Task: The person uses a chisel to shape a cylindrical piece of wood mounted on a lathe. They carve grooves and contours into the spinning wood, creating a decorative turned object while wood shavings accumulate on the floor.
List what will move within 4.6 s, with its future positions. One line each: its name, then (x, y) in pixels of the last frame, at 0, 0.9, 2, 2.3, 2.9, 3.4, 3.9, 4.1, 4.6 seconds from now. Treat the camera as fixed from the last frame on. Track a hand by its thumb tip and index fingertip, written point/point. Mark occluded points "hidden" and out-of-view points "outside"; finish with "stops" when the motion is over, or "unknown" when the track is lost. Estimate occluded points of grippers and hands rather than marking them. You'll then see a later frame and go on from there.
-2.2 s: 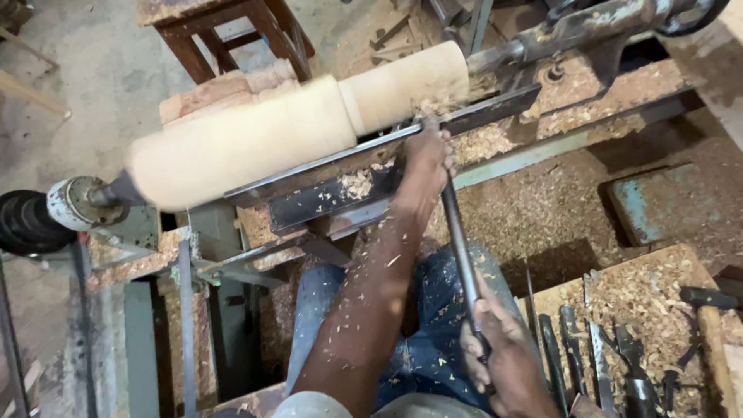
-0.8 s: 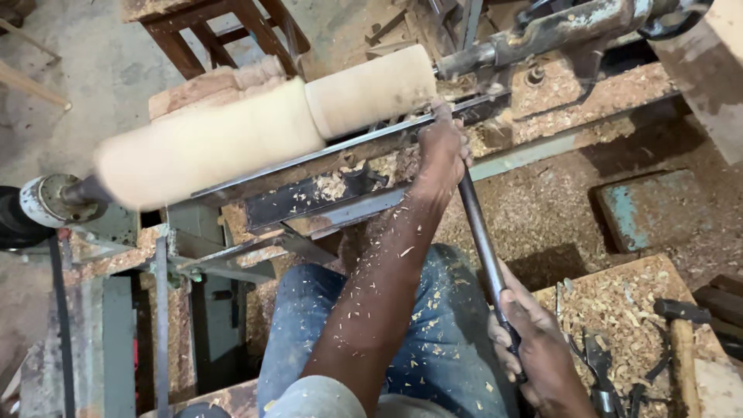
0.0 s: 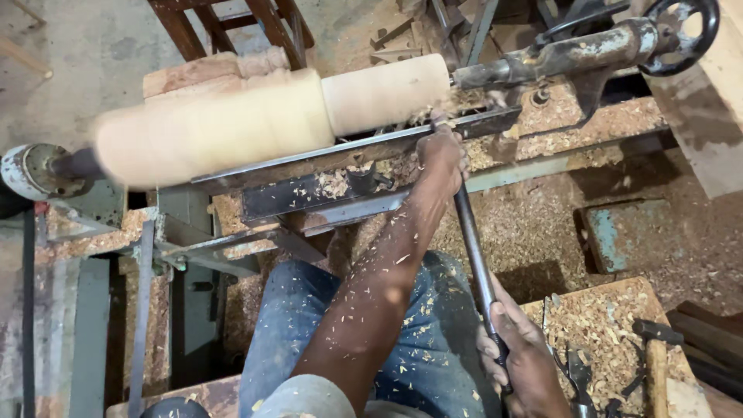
long round steel gouge: (472, 248) (472, 253) (426, 259) (412, 260) (393, 267) (377, 267) (365, 265) (355, 269) (363, 272)
left hand: (442, 121)/(460, 139) (432, 113)/(454, 144) (400, 119)/(418, 147) (385, 118)/(406, 145) (369, 123)/(386, 148) (359, 122)/(373, 146) (353, 123)/(368, 147) (357, 120)/(366, 145) (359, 122)/(373, 147)
right hand: (496, 306)/(485, 276) (494, 307)/(488, 280) (433, 316)/(435, 284) (417, 320)/(419, 285) (395, 330)/(397, 293) (374, 328)/(381, 292) (359, 329)/(367, 290) (338, 334)/(354, 293) (349, 333)/(361, 293)

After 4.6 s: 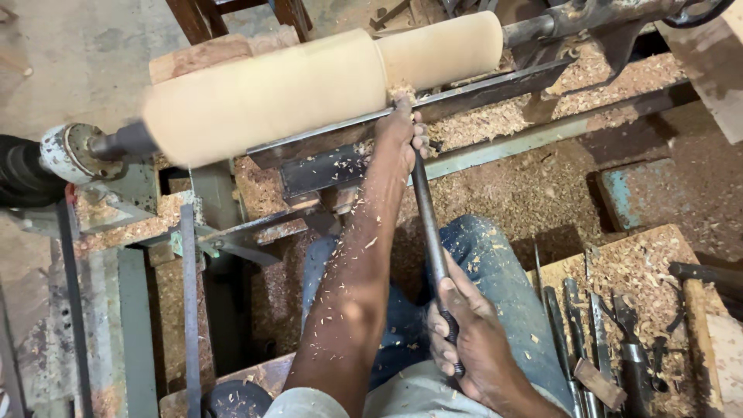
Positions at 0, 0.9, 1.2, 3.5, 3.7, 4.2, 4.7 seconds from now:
long round steel gouge: (428, 235) (561, 190) (593, 173) (672, 290) (672, 291) (620, 307) (607, 310)
flat pointed steel chisel: (600, 337) (600, 337) (600, 337) (600, 337) (600, 337) (600, 337) (599, 367)
left hand: (402, 92)/(417, 116) (453, 82)/(470, 106) (468, 78)/(487, 104) (490, 150)/(473, 135) (458, 228)/(447, 220) (380, 306)/(377, 294) (367, 309)/(365, 297)
right hand: (444, 284)/(438, 251) (527, 256)/(515, 235) (544, 249)/(530, 234) (579, 352)/(592, 359) (599, 342)/(608, 347) (595, 291)/(618, 294) (538, 310)/(543, 313)

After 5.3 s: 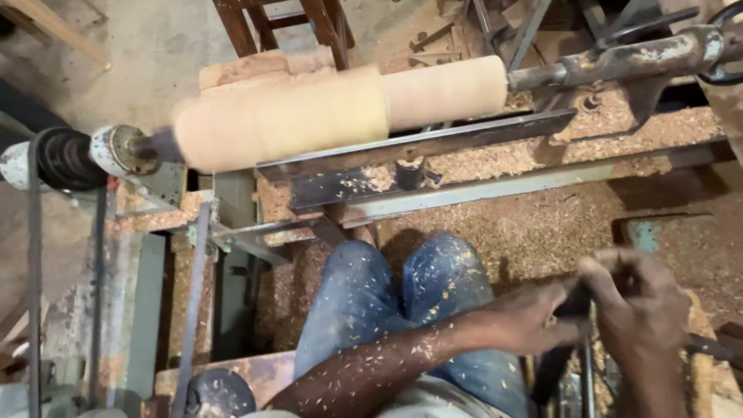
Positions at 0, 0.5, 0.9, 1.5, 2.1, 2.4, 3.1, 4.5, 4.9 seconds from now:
flat pointed steel chisel: (564, 334) (474, 259) (444, 240) (441, 238) (416, 239) (421, 229) (460, 218) (439, 215) (444, 215)
left hand: (577, 325)/(563, 290) (415, 162)/(438, 169) (395, 134)/(421, 150) (392, 129)/(423, 148) (405, 123)/(428, 146) (400, 123)/(427, 145) (403, 129)/(432, 146) (401, 127)/(418, 141) (393, 131)/(407, 140)
right hand: (592, 265)/(598, 266) (481, 305)/(481, 258) (450, 284)/(457, 239) (455, 279)/(459, 235) (419, 282)/(440, 240) (434, 283)/(448, 236) (485, 261)/(487, 226) (455, 276)/(462, 233) (466, 271)/(471, 234)

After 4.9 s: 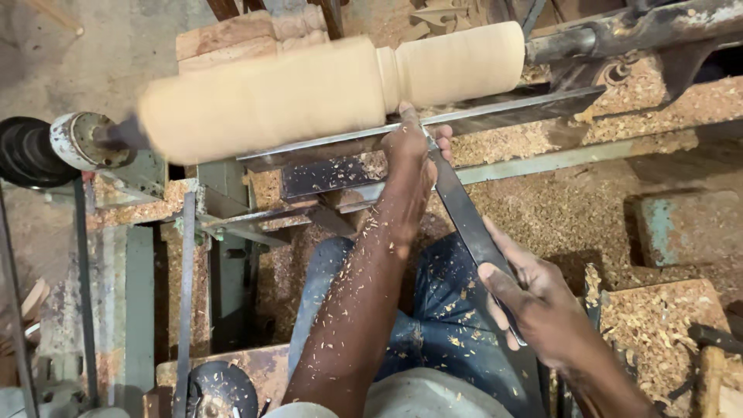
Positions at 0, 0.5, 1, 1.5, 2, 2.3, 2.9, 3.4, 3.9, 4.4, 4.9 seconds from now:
flat pointed steel chisel: (466, 221) (476, 215) (457, 225) (451, 226) (460, 223) (496, 209) (454, 231) (472, 223) (457, 228) (497, 209) (485, 212)
left hand: (404, 104)/(420, 113) (392, 108)/(426, 127) (400, 103)/(436, 125) (405, 101)/(423, 113) (405, 103)/(437, 124) (394, 104)/(425, 118) (398, 107)/(436, 132) (392, 111)/(431, 132) (394, 109)/(428, 132) (390, 112)/(419, 125) (400, 113)/(434, 129)
right hand: (484, 270)/(490, 226) (496, 257)/(497, 220) (465, 274)/(476, 227) (455, 277)/(467, 231) (472, 273)/(477, 226) (529, 246)/(516, 211) (468, 286)/(475, 233) (500, 268)/(496, 229) (477, 283)/(481, 233) (539, 250)/(516, 212) (522, 259)/(514, 217)

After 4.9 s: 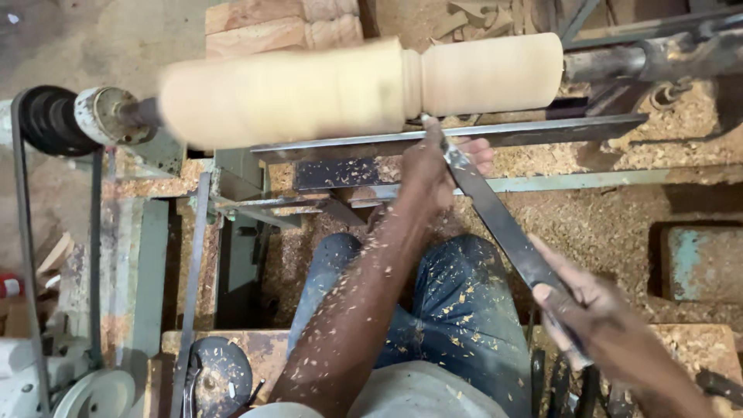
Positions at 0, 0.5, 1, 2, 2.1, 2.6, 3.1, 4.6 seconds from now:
flat pointed steel chisel: (506, 235) (455, 246) (493, 237) (516, 228) (519, 226) (490, 230) (499, 231) (506, 236)
left hand: (427, 119)/(461, 139) (448, 104)/(463, 114) (451, 93)/(472, 113) (446, 95)/(475, 118) (443, 92)/(475, 115) (458, 101)/(467, 97) (452, 104)/(468, 114) (446, 105)/(471, 124)
right hand: (540, 291)/(536, 243) (431, 313)/(464, 242) (491, 300)/(510, 244) (520, 283)/(530, 224) (529, 277)/(538, 222) (456, 298)/(466, 214) (489, 286)/(491, 225) (512, 296)/(523, 238)

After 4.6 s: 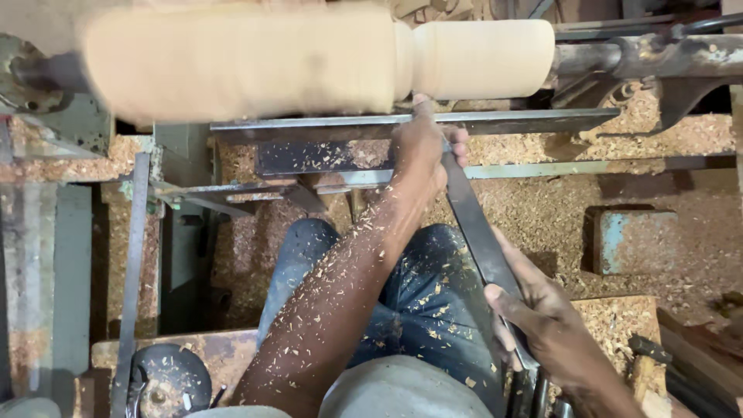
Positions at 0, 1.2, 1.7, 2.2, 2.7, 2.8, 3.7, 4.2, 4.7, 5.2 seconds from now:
flat pointed steel chisel: (476, 232) (518, 245) (512, 237) (490, 244) (494, 240) (496, 236) (522, 234) (497, 242) (477, 247) (492, 241)
left hand: (418, 97)/(440, 118) (464, 98)/(487, 123) (462, 93)/(488, 124) (465, 97)/(481, 124) (466, 91)/(476, 112) (460, 93)/(467, 109) (447, 103)/(479, 130) (453, 98)/(468, 122) (473, 102)/(485, 129) (461, 97)/(481, 127)
right hand: (487, 293)/(492, 234) (535, 297)/(537, 242) (527, 290)/(533, 236) (498, 298)/(515, 243) (503, 294)/(516, 240) (509, 296)/(518, 242) (546, 291)/(542, 242) (511, 302)/(515, 249) (473, 307)/(494, 255) (498, 300)/(510, 247)

